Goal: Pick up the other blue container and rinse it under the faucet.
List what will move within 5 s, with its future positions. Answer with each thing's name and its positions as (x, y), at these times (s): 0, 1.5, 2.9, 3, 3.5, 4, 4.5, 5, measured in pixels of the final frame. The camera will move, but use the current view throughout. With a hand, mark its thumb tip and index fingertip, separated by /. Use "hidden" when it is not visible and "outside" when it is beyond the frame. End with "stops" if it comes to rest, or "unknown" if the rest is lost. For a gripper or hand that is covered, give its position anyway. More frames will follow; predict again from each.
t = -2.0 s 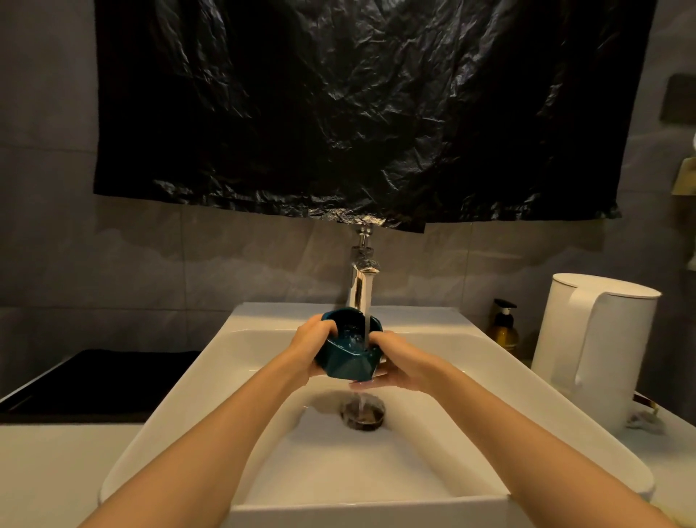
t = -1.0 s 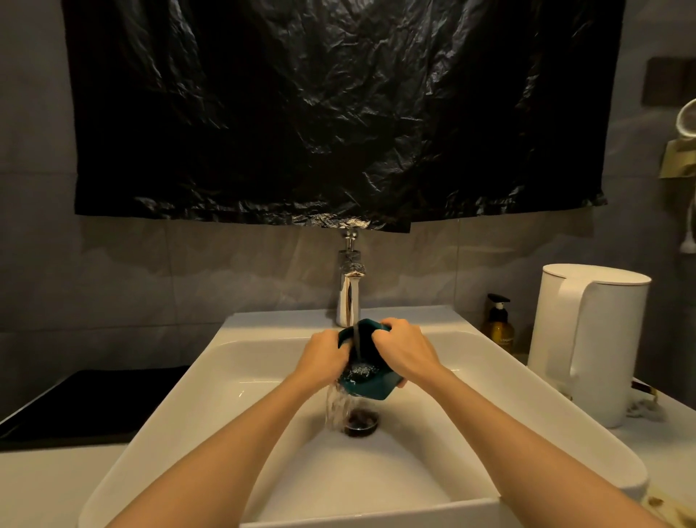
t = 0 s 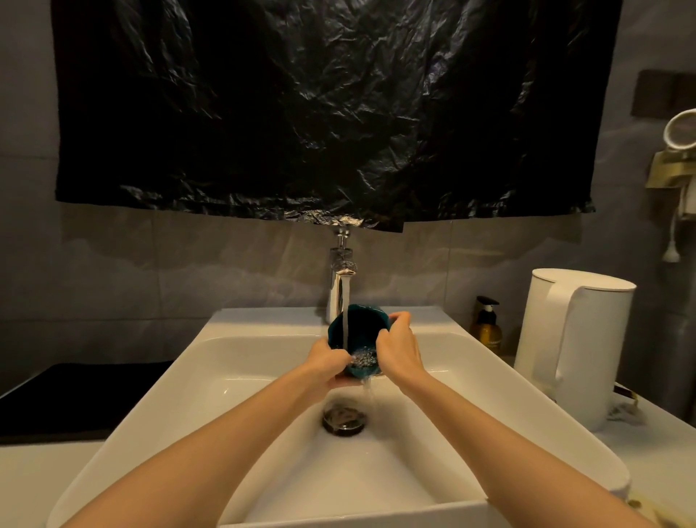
teal faceted ceramic ashtray: (360, 341) (359, 339) (346, 328) (345, 326) (340, 346) (343, 346) (355, 348) (362, 351)
left hand: (352, 363)/(350, 347) (337, 323)/(339, 298) (339, 300)/(340, 309) (339, 300)/(340, 306) (338, 311)/(340, 316) (340, 310)/(345, 318) (367, 315)/(363, 328) (367, 339)/(368, 333)
right hand: (386, 329)/(386, 322) (373, 347)/(379, 329) (337, 347)/(359, 323) (331, 347)/(357, 322) (344, 318)/(334, 319) (332, 321)/(334, 321) (354, 309)/(334, 338) (348, 315)/(346, 334)

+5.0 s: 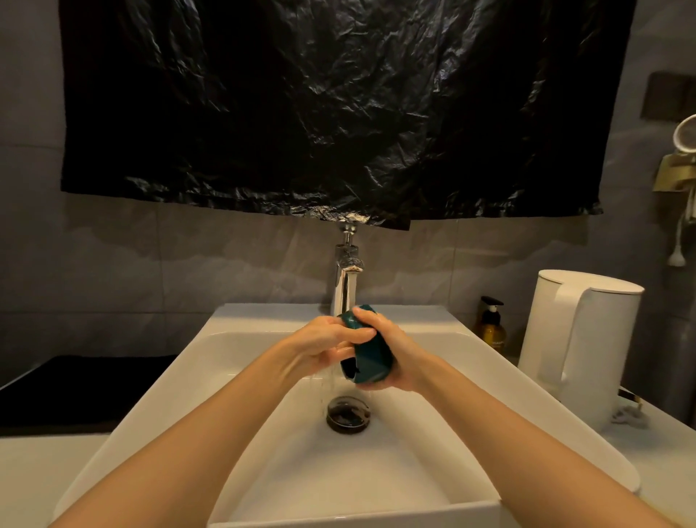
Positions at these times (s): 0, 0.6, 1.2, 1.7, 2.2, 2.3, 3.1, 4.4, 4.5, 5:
teal faceted ceramic ashtray: (368, 348) (352, 346) (363, 348) (361, 347) (357, 347) (354, 346) (358, 343) (358, 341) (356, 340) (361, 347)
left hand: (374, 337)/(373, 331) (367, 353)/(365, 335) (375, 361)/(377, 341) (365, 316)/(365, 327) (367, 337)/(366, 328) (363, 344)/(361, 333) (366, 351)/(368, 330) (366, 340)/(368, 327) (364, 343)/(367, 328) (374, 334)/(375, 329)
right hand: (354, 312)/(351, 331) (359, 313)/(345, 318) (371, 304)/(344, 333) (363, 311)/(345, 335) (357, 307)/(350, 309) (363, 312)/(350, 309) (370, 302)/(342, 326) (363, 304)/(349, 311) (364, 306)/(351, 304) (361, 306)/(343, 327)

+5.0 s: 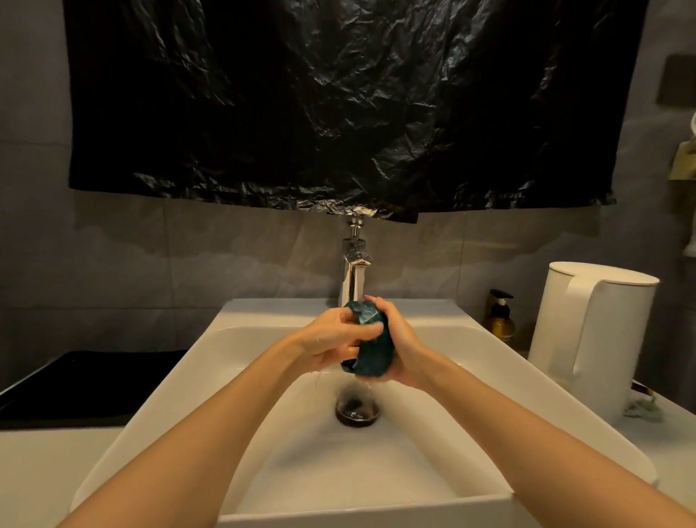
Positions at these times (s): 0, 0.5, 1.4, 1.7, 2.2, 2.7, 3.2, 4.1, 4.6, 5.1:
teal faceted ceramic ashtray: (370, 341) (370, 327) (351, 338) (347, 335) (357, 331) (359, 335) (349, 335) (355, 334) (339, 326) (366, 327)
left hand: (383, 328)/(384, 323) (368, 306)/(372, 307) (340, 295)/(347, 311) (336, 296)/(344, 314) (350, 289)/(360, 308) (362, 306)/(356, 305) (353, 309)/(353, 307) (355, 306)/(359, 325) (336, 304)/(338, 322) (387, 319)/(352, 303)
right hand: (369, 300)/(351, 321) (377, 292)/(368, 279) (346, 302)/(352, 299) (339, 298)/(344, 299) (363, 290)/(346, 319) (368, 305)/(357, 323) (351, 298)/(342, 322) (367, 294)/(350, 317) (346, 300)/(336, 303) (377, 300)/(366, 314)

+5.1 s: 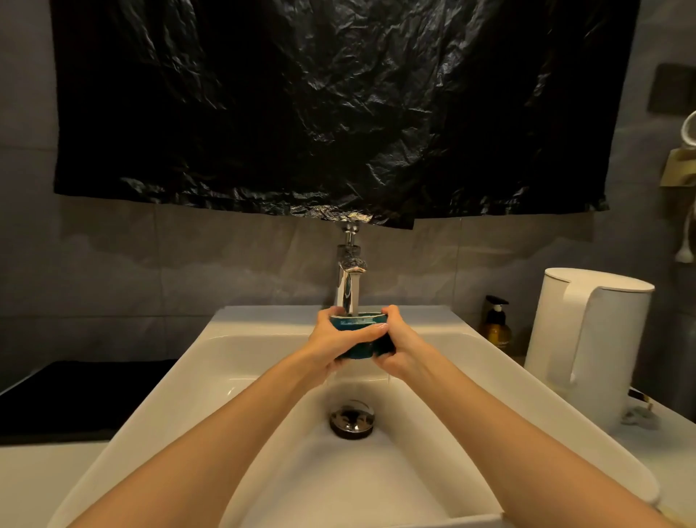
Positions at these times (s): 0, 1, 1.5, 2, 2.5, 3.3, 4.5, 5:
teal faceted ceramic ashtray: (361, 335) (354, 331) (338, 340) (341, 346) (337, 346) (344, 352) (348, 334) (353, 333)
left hand: (383, 327)/(347, 310) (342, 298)/(351, 309) (338, 290)/(342, 308) (335, 295)/(344, 320) (335, 300)/(339, 313) (343, 305)/(349, 322) (336, 291)/(341, 305) (341, 287)/(347, 304)
right hand: (372, 308)/(361, 322) (361, 307)/(348, 314) (339, 347)/(337, 304) (329, 343)/(335, 306) (351, 341)/(338, 320) (349, 327)/(334, 302) (389, 274)/(375, 241) (358, 253)/(340, 229)

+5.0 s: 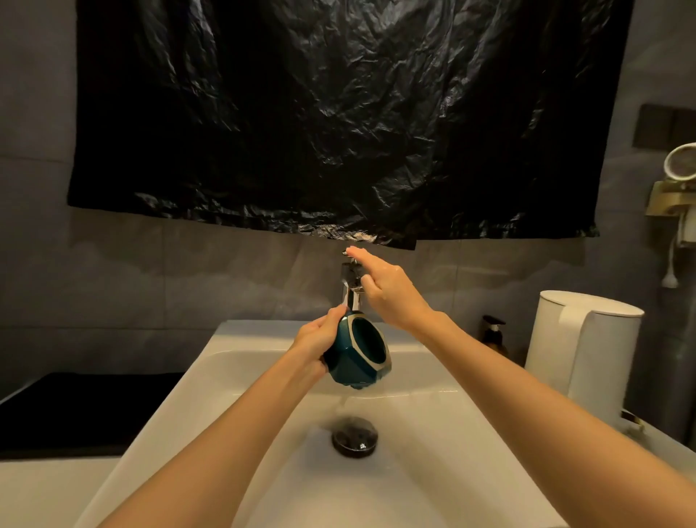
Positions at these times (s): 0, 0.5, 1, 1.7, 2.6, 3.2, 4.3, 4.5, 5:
teal faceted ceramic ashtray: (357, 351) (372, 349) (397, 367) (357, 372) (104, 385) outside outside stops
left hand: (347, 305)/(351, 322) (355, 306)/(372, 321) (372, 346)/(373, 355) (361, 351)/(354, 373) (73, 340)/(77, 346) outside outside outside outside
right hand: (365, 273)/(347, 249) (381, 325)/(364, 341) (393, 334)/(393, 350) (356, 408)/(358, 355) (93, 455)/(72, 385) outside outside outside outside

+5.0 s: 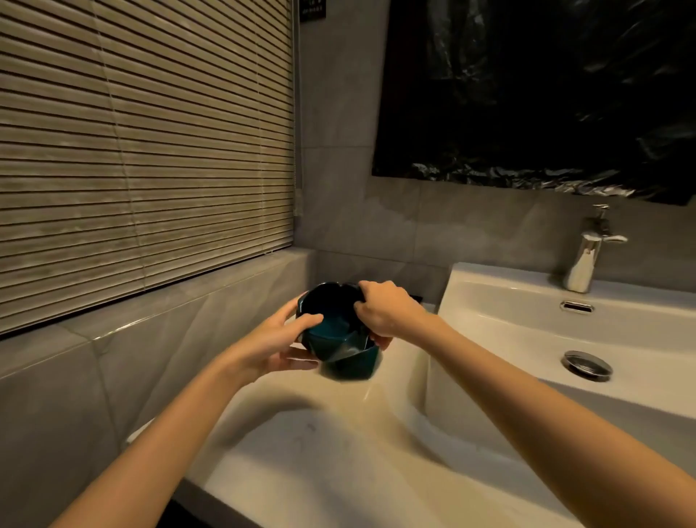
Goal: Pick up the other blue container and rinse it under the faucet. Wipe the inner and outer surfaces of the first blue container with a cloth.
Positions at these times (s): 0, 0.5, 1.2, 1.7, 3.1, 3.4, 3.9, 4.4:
teal faceted ceramic ashtray: (338, 330) (538, 279) (672, 305) outside outside outside (689, 345) outside
pale yellow patterned cloth: outside outside outside outside hidden (635, 336) (641, 350) (632, 343)
left hand: (323, 319)/(321, 297) (525, 297)/(532, 228) (632, 335)/(692, 275) (679, 338)/(667, 284) outside/(681, 311) (695, 349)/(669, 308) (679, 346)/(664, 300) (694, 350)/(681, 304)
right hand: (358, 300)/(363, 309) (566, 276)/(552, 248) (683, 315)/outside outside (692, 338)/(692, 322) outside/(678, 338) outside/(691, 337) (685, 326)/(681, 311)

